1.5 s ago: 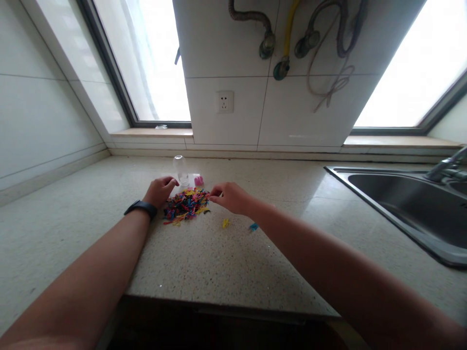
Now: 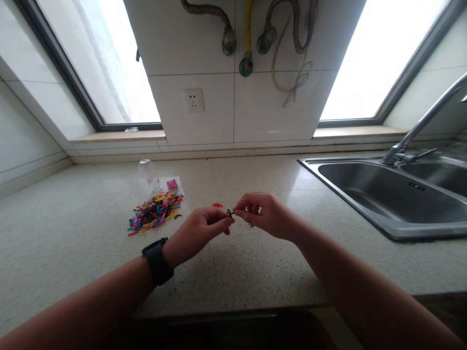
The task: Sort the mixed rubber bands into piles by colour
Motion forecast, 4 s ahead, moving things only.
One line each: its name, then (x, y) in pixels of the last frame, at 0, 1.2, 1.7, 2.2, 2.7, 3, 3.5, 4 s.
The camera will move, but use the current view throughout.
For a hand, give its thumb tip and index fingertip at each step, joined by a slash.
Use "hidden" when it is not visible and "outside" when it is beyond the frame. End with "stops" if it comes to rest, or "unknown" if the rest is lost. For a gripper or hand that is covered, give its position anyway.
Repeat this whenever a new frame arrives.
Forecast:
black rubber band: (231, 212) (254, 219) (256, 220) (256, 220) hidden hidden hidden hidden
black rubber band: (229, 214) (236, 230) (237, 234) (248, 234) (254, 224) hidden hidden hidden
left hand: (233, 220)/(232, 228) (234, 238)/(233, 240) (235, 242)/(235, 241) (244, 234)/(242, 234) (253, 222)/(248, 224) (244, 224)/(243, 224) (222, 274)/(226, 274) (222, 275)/(228, 272)
right hand: (237, 214)/(236, 215) (257, 218)/(254, 217) (259, 211)/(254, 211) (258, 209)/(254, 210) (259, 208)/(255, 209) (258, 208)/(255, 209) (257, 206)/(255, 207) (251, 202)/(250, 203)

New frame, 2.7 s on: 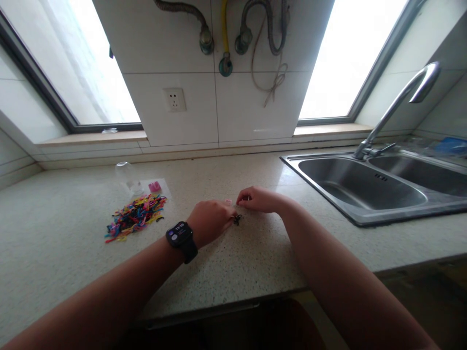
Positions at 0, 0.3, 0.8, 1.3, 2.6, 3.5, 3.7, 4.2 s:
blue rubber band: hidden hidden hidden hidden (178, 193) (210, 222) (210, 222) hidden
left hand: (234, 219)/(231, 221) (225, 221)/(225, 221) (203, 272)/(208, 272) (203, 273)/(210, 269) stops
right hand: (241, 205)/(238, 206) (241, 205)/(238, 206) (239, 203)/(238, 204) (234, 200)/(233, 201) (181, 194)/(182, 194) (217, 221)/(218, 220) (217, 223)/(218, 222) (223, 206)/(224, 208)

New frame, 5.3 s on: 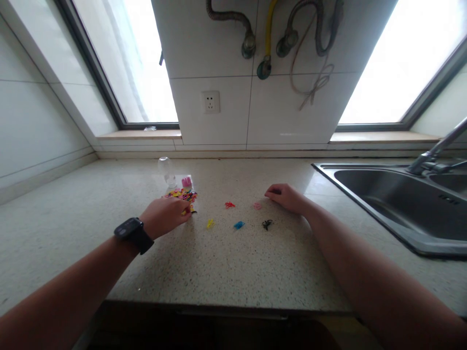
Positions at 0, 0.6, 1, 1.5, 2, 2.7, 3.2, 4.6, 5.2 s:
black rubber band: (194, 212) (247, 229) (265, 223) (271, 223) hidden hidden hidden hidden hidden
yellow rubber band: hidden hidden hidden hidden hidden hidden (194, 209) (221, 215) (212, 221)
left hand: (190, 213)/(185, 215) (241, 230)/(238, 229) (261, 222)/(255, 222) (243, 225)/(241, 225) (169, 189)/(169, 190) (160, 187)/(163, 192) stops
right hand: (267, 195)/(266, 197) (264, 196)/(264, 198) (265, 196)/(264, 198) (265, 196)/(264, 197) (266, 196)/(266, 198) (244, 189)/(243, 190) (196, 212)/(199, 210) (225, 213)/(225, 213) (221, 210)/(221, 212)

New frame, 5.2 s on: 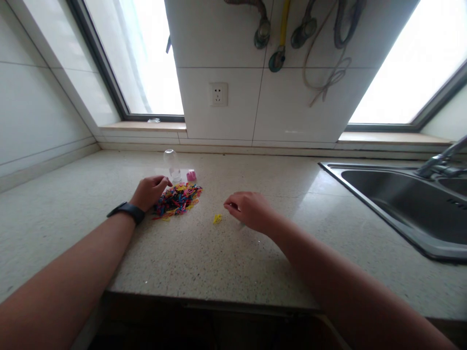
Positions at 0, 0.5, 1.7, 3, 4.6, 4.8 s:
pink rubber band: hidden hidden (197, 198) (265, 203) (264, 204) hidden
left hand: (168, 180)/(170, 187) (167, 180)/(170, 186) (198, 199)/(194, 201) (265, 200)/(261, 200) (164, 181)/(166, 184) (165, 181)/(167, 184)
right hand: (228, 206)/(228, 208) (282, 183)/(279, 186) (279, 187)/(276, 190) (277, 188)/(275, 190) (264, 187)/(261, 187) (237, 191)/(235, 191)

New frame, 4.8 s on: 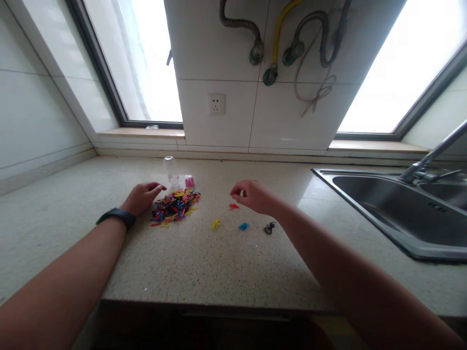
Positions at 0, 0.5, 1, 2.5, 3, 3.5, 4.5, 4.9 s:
yellow rubber band: hidden (196, 207) (209, 207) (219, 221) hidden hidden hidden hidden
left hand: (163, 187)/(165, 190) (164, 188)/(166, 190) (164, 188)/(166, 191) (166, 190)/(167, 193) (179, 189)/(178, 189) (179, 199)/(179, 200) (180, 198)/(177, 199) (180, 195)/(178, 196)
right hand: (235, 197)/(232, 197) (199, 207)/(201, 205) (212, 207)/(213, 207) (272, 190)/(271, 193) (285, 192)/(283, 194) stops

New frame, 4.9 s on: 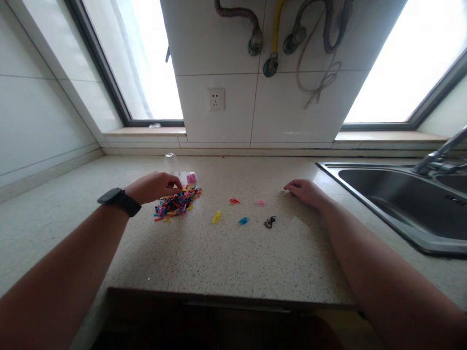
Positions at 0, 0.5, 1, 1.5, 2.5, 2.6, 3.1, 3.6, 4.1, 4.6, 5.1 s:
black rubber band: (180, 190) (190, 188) (265, 221) (270, 225) (269, 222) hidden hidden hidden hidden hidden hidden
blue rubber band: hidden hidden hidden hidden hidden hidden hidden hidden (188, 192) (241, 211) (245, 217)
left hand: (181, 191)/(180, 192) (190, 189)/(188, 189) (260, 219)/(257, 218) (264, 226)/(266, 225) (246, 273)/(250, 275) (247, 272)/(252, 273) (250, 273)/(251, 272) stops
right hand: (286, 187)/(285, 190) (286, 188)/(285, 191) (285, 189)/(284, 191) (285, 188)/(283, 191) (279, 184)/(276, 185) (271, 179)/(268, 179) (192, 196)/(192, 195) (186, 197)/(188, 195) (191, 193)/(192, 192) (247, 211)/(247, 212) (251, 216)/(248, 217)

